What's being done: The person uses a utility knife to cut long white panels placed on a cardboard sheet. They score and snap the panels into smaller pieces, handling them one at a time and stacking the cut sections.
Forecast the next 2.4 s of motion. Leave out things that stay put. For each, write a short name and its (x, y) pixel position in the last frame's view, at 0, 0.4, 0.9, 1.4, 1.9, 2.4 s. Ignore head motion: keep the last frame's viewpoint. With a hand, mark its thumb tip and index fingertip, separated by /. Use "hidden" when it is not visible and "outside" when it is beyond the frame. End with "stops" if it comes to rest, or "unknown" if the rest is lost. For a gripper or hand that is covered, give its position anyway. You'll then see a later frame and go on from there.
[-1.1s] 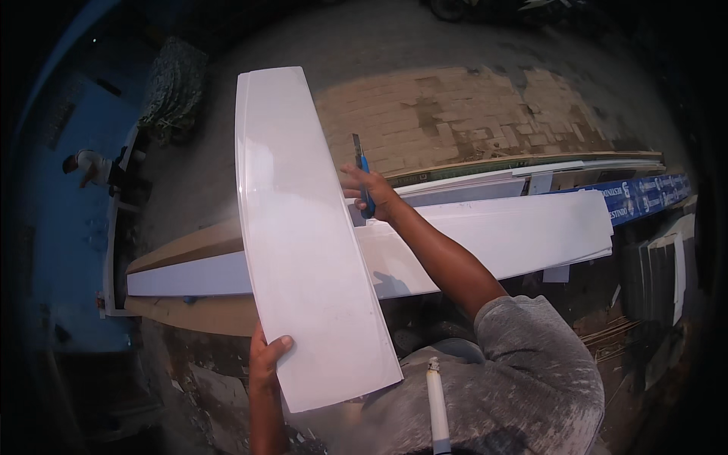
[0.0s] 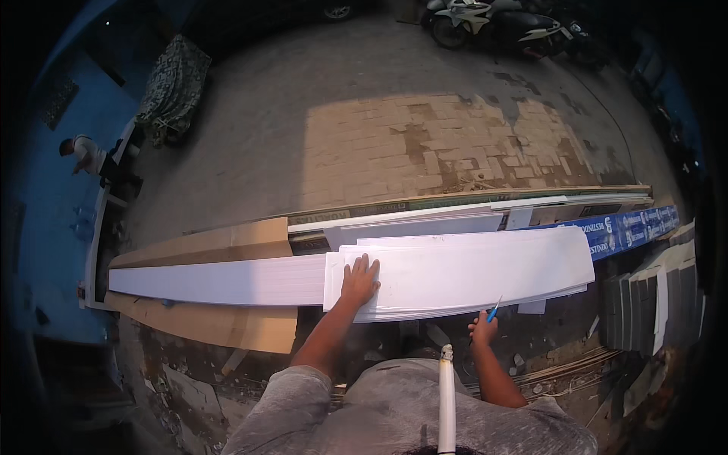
blue utility knife: (493, 313) (400, 278) (245, 312) (215, 310) (176, 269) (164, 274)
bunch of short white panels: (455, 278) (441, 282) (441, 282) hidden hidden hidden
left hand: (377, 283)/(376, 260) (336, 330)/(325, 316) (269, 436)/(272, 438) (281, 435)/(286, 435) (151, 393)/(153, 395) (90, 333)/(89, 330)
right hand: (483, 309)/(482, 315) (401, 291)/(400, 282) (230, 304)/(246, 313) (203, 304)/(210, 308) (174, 274)/(177, 271) (158, 277)/(158, 270)

